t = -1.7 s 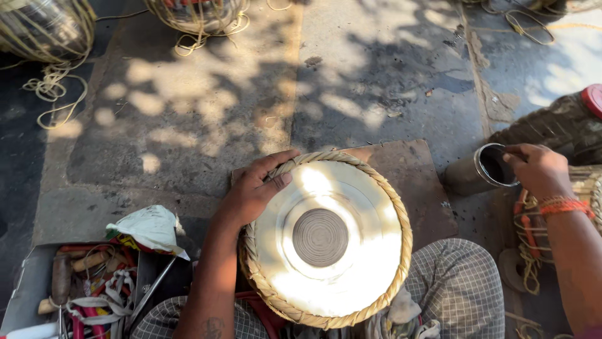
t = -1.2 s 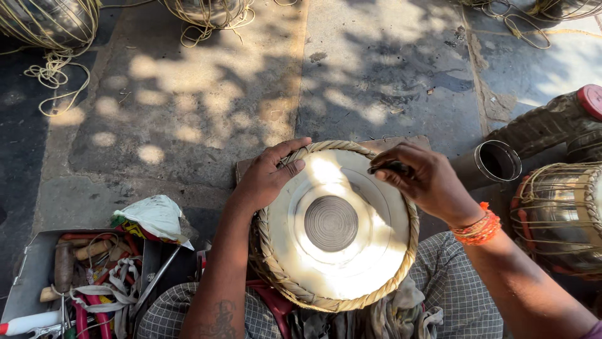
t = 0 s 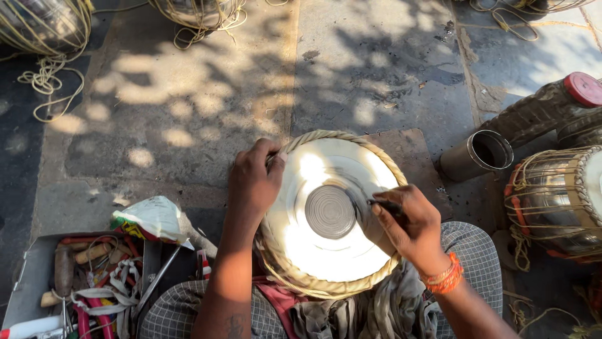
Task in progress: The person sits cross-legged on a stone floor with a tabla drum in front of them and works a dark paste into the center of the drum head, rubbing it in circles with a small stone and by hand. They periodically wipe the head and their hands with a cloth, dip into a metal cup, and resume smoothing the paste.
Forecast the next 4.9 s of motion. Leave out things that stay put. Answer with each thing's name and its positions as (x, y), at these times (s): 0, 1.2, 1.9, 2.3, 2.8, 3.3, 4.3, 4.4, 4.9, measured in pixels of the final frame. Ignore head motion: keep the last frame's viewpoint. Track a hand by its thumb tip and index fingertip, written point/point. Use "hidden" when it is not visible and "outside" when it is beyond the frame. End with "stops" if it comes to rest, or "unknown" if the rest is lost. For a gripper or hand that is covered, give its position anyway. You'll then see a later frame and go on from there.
small dark rubbing stone: (374, 202) (359, 251) (342, 192) (352, 246) (362, 177) (333, 187) (368, 180) (357, 169) (333, 175)
left hand: (285, 157)/(277, 149) (293, 156)/(296, 139) (295, 164)/(292, 141) (293, 160)/(282, 144) (298, 170)/(291, 139) (301, 176)/(292, 144) (284, 163)/(259, 143) (298, 171)/(279, 136) (301, 180)/(288, 145)
right hand: (375, 210)/(376, 197) (362, 255)/(361, 241) (349, 199)/(341, 188) (362, 250)/(360, 238) (368, 181)/(365, 172) (342, 192)/(332, 183) (370, 185)/(371, 179) (364, 174)/(361, 166) (340, 180)/(332, 172)

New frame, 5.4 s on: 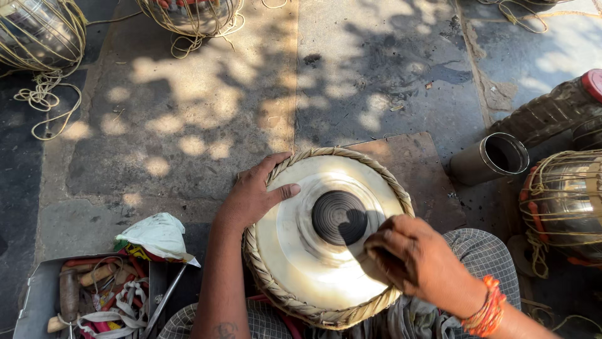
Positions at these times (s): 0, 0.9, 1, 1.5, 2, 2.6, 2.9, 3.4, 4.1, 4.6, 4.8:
tabla drum with cream head and braided rim: (329, 235) (344, 234) (345, 235) (340, 235) (344, 234) (354, 238) (348, 238) (342, 233) (352, 238) (345, 236) (342, 236)
small dark rubbing stone: (370, 250) (340, 184) (340, 186) (377, 217) (368, 193) (341, 197) (360, 198) (375, 211) (345, 199) (373, 252) (376, 213)
left hand: (301, 190)/(288, 155) (310, 186)/(299, 157) (310, 186)/(298, 160) (310, 187)/(300, 157) (303, 179)/(282, 152) (323, 189)/(316, 154) (319, 189)/(312, 152) (311, 175)/(291, 159) (324, 185)/(318, 154) (314, 181)/(305, 155) (311, 172)/(294, 154)
right hand: (376, 256)/(370, 241) (348, 190)/(342, 180) (347, 192)/(339, 182) (380, 229)/(374, 211) (375, 200)/(369, 187) (351, 208)/(341, 196) (368, 210)/(361, 197) (386, 219)/(383, 206) (351, 205)/(343, 194) (380, 266)/(376, 248) (385, 222)/(385, 211)

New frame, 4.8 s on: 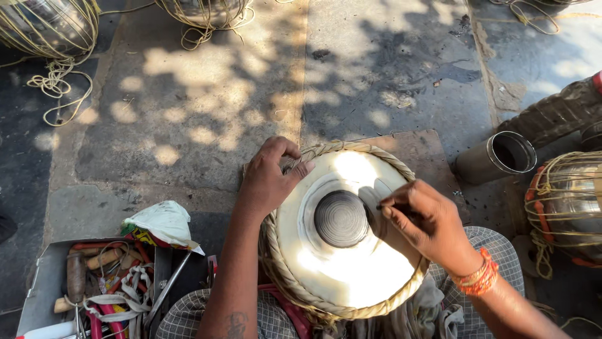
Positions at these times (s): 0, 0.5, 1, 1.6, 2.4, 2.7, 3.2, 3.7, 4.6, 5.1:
small dark rubbing stone: (381, 207) (341, 193) (359, 200) (372, 201) (372, 259) (377, 205) (349, 200) (373, 260) (375, 214) (381, 208)
left hand: (317, 165)/(300, 147) (330, 182)/(327, 144) (323, 184)/(320, 146) (324, 174)/(312, 140) (322, 180)/(310, 147) (318, 171)/(300, 139) (333, 187)/(318, 148) (323, 183)/(308, 148) (328, 188)/(312, 147) (308, 174)/(282, 147)
right hand: (389, 216)/(389, 205) (348, 202)/(340, 190) (368, 209)/(359, 195) (380, 207)/(383, 195) (382, 260)/(377, 242) (384, 211)/(384, 199) (356, 207)/(346, 194) (384, 269)/(379, 249) (382, 225)/(376, 210) (386, 215)/(388, 208)

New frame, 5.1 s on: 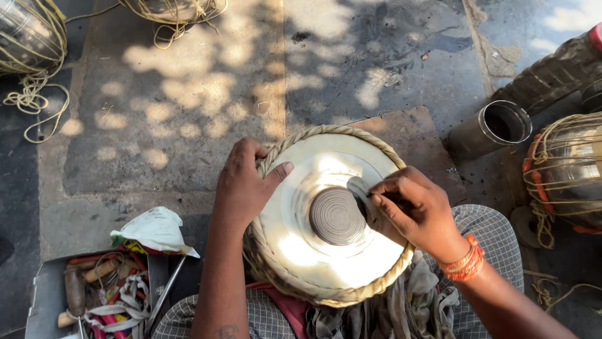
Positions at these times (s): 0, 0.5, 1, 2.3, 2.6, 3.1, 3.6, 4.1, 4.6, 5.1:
tabla drum with cream head and braided rim: (332, 215) (343, 220) (340, 221) (342, 225) (337, 222) (343, 217) (342, 223) (333, 223) (319, 221) (333, 224)
small dark rubbing stone: (372, 195) (337, 189) (361, 197) (354, 191) (379, 221) (371, 179) (339, 187) (372, 202) (363, 197) (358, 170)
left hand: (294, 167)/(266, 142) (314, 184)/(293, 139) (308, 187)/(292, 141) (309, 184)/(293, 143) (306, 179)/(291, 141) (286, 165)/(260, 159) (308, 174)/(293, 140) (302, 175)/(290, 138) (283, 162)/(265, 140) (300, 173)/(288, 140)
right hand: (377, 202)/(378, 195) (348, 196)/(336, 184) (370, 209)/(360, 192) (364, 203)/(349, 187) (386, 239)/(378, 218) (378, 184)/(373, 175) (348, 196)/(336, 183) (380, 213)/(371, 198) (367, 201)/(368, 193) (362, 174)/(360, 166)

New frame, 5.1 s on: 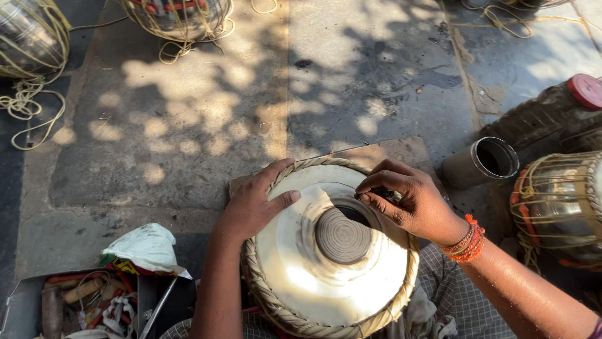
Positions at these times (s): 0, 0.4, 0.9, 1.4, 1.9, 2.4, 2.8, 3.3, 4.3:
tabla drum with cream head and braided rim: (331, 248) (336, 252) (333, 250) (323, 238) (337, 243) (331, 240) (334, 237) (337, 243) (337, 245)
small dark rubbing stone: (359, 196) (331, 205) (355, 211) (368, 211) (344, 193) (371, 237) (362, 203) (345, 198) (346, 205)
left hand: (301, 195)/(289, 161) (304, 201)/(292, 165) (302, 202)/(292, 162) (285, 182)/(262, 166) (304, 190)/(293, 160) (301, 188)/(286, 160) (291, 173)/(267, 159) (306, 192)/(292, 161) (308, 191)/(300, 163)
right hand: (364, 200)/(362, 192) (341, 217)/(328, 204) (364, 223)/(352, 206) (375, 218)/(376, 208) (351, 202)/(344, 191) (378, 250)/(372, 231) (369, 210)/(366, 197) (352, 207)/(345, 196) (353, 215)/(347, 202)

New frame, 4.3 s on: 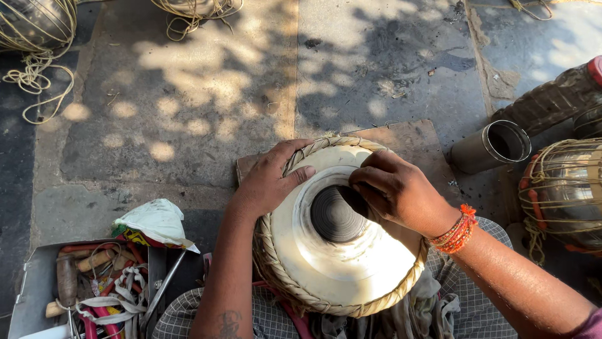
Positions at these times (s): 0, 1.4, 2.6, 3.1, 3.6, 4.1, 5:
tabla drum with cream head and braided rim: (342, 225) (344, 226) (347, 225) (338, 221) (345, 223) (335, 220) (332, 217)
small dark rubbing stone: (353, 185) (356, 198) (375, 226) (369, 192) (378, 222) (370, 192) (377, 182)
left hand: (315, 171)/(307, 143) (313, 172)/(310, 140) (312, 162)/(311, 138) (307, 163)/(294, 133) (303, 161)/(307, 138) (297, 156)/(286, 133) (283, 152)/(268, 145)
right hand: (359, 195)/(354, 182) (363, 211)/(356, 195) (382, 240)/(375, 221) (374, 199)/(374, 189) (384, 235)/(381, 218) (375, 200)/(375, 190) (382, 187)/(383, 178)

